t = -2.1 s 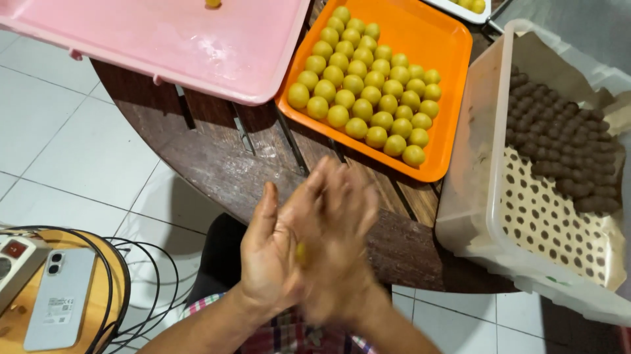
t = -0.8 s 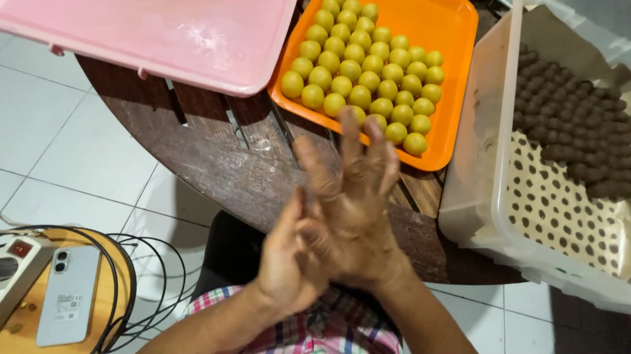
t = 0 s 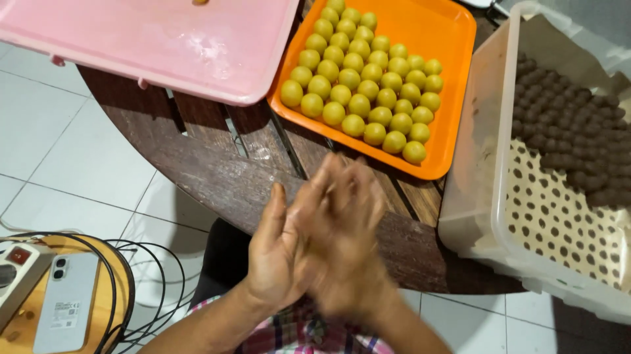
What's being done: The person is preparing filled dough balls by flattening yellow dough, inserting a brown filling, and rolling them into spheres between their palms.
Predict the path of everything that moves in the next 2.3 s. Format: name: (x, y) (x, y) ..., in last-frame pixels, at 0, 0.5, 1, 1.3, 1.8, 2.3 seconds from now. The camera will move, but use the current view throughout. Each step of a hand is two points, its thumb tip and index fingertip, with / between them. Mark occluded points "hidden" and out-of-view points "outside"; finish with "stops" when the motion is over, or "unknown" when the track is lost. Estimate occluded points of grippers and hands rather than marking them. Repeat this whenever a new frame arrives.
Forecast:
left hand: (279, 187)/(341, 162) (279, 224)/(309, 176) (305, 209)/(346, 195) (313, 195)/(357, 183) (282, 205)/(335, 165) (275, 185)/(342, 172)
right hand: (303, 264)/(306, 184) (325, 214)/(328, 128) (316, 204)/(317, 141) (312, 221)/(339, 138) (301, 255)/(305, 155) (313, 238)/(324, 149)

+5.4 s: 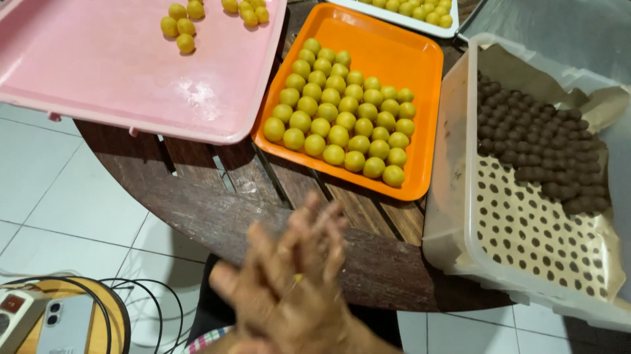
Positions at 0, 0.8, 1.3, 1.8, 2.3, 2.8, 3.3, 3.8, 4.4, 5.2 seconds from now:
yellow dough ball: (297, 280) (302, 264) (313, 261) (310, 260) (313, 259) (316, 258) (319, 258) (281, 272) hidden hidden
left hand: (253, 233)/(295, 188) (255, 217)/(317, 190) (278, 216)/(328, 202) (265, 210)/(319, 186) (284, 247)/(330, 210) (249, 216)/(324, 196) (280, 215)/(335, 214) (241, 208)/(307, 189) (264, 236)/(312, 205) (274, 227)/(309, 196)
right hand: (246, 296)/(259, 203) (298, 227)/(299, 162) (322, 227)/(317, 169) (293, 278)/(300, 231) (267, 266)/(267, 183) (273, 261)/(288, 186) (323, 229)/(318, 155) (266, 287)/(274, 192) (238, 332)/(234, 222) (259, 292)/(263, 191)

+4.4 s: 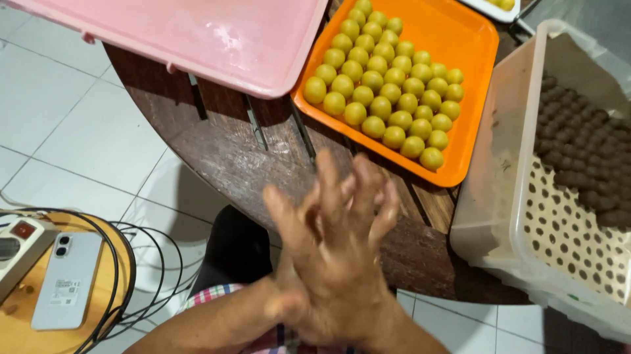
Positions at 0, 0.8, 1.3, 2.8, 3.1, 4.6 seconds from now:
left hand: (304, 199)/(356, 175) (318, 192)/(359, 165) (327, 185)/(377, 173) (273, 152)/(351, 136) (323, 167)/(360, 172) (304, 166)/(362, 146)
right hand: (287, 293)/(288, 178) (308, 255)/(316, 150) (323, 226)/(323, 144) (290, 294)/(304, 188) (369, 237)/(351, 136) (355, 206)/(357, 125)

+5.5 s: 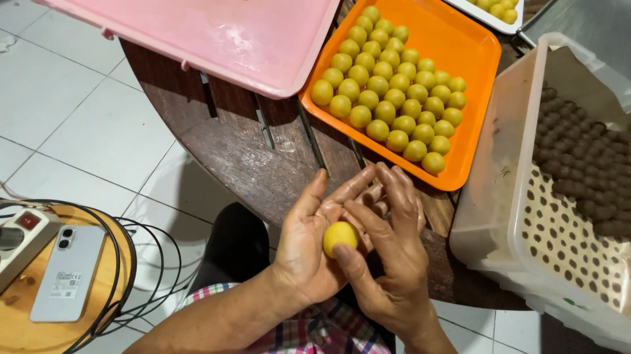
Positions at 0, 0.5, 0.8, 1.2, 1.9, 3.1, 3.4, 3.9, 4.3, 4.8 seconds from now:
yellow dough ball: (340, 239) (343, 231) (342, 235) (342, 244) hidden (374, 237) (373, 228) (360, 225) hidden hidden
left hand: (322, 171)/(378, 168) (309, 169)/(376, 166) (323, 163)/(388, 161) (327, 166)/(392, 169) (336, 161)/(406, 160) (365, 178)/(411, 173) (359, 171)/(405, 176) (357, 167)/(404, 177) (345, 173)/(386, 150) (322, 150)/(390, 147)
right hand: (343, 247)/(349, 207) (339, 249)/(353, 215) (343, 260)/(353, 213) (373, 282)/(384, 205) (292, 318)/(303, 211) (380, 213)/(390, 135) (379, 254)/(379, 197) (425, 225)/(421, 160) (297, 246)/(302, 152) (327, 237)/(334, 165)

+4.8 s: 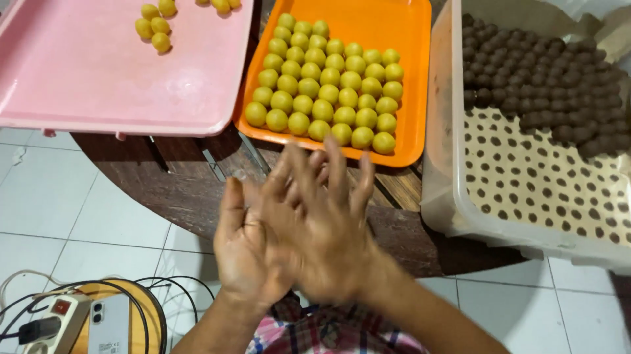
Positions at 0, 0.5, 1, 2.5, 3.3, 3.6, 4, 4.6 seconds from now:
left hand: (234, 175)/(302, 148) (275, 186)/(326, 164) (224, 190)/(275, 146) (237, 145)/(299, 127) (224, 151)/(267, 112) (254, 161)/(306, 162) (277, 40)/(278, 28) (358, 28)/(345, 33)
right hand: (257, 256)/(243, 187) (254, 268)/(228, 180) (227, 256)/(203, 176) (222, 184)/(220, 107) (251, 126)/(260, 69) (310, 83)/(308, 49) (260, 184)/(254, 159) (267, 190)/(256, 185)

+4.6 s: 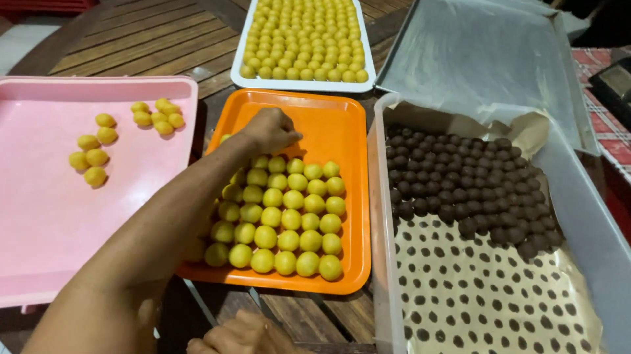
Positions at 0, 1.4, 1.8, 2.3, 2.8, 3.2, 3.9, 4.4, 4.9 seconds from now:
yellow dough ball: (79, 160) (79, 160) (81, 164) (84, 168) (86, 172) (185, 169) (244, 205) (273, 226) (280, 229)
left hand: (301, 136)/(290, 140) (137, 111)/(129, 106) (81, 151)/(92, 146) (100, 160)/(94, 171) (94, 169)/(85, 158) (190, 174)/(191, 160) (256, 194)/(261, 179) (274, 220)/(289, 194) (294, 237)/(297, 209)
right hand: (202, 351)/(191, 346) outside/(191, 335) (196, 352)/(194, 333) (188, 350)/(199, 337) (205, 345)/(211, 336) (208, 348)/(201, 331) (252, 272)/(244, 259) (296, 240)/(285, 234) (301, 232)/(289, 239)

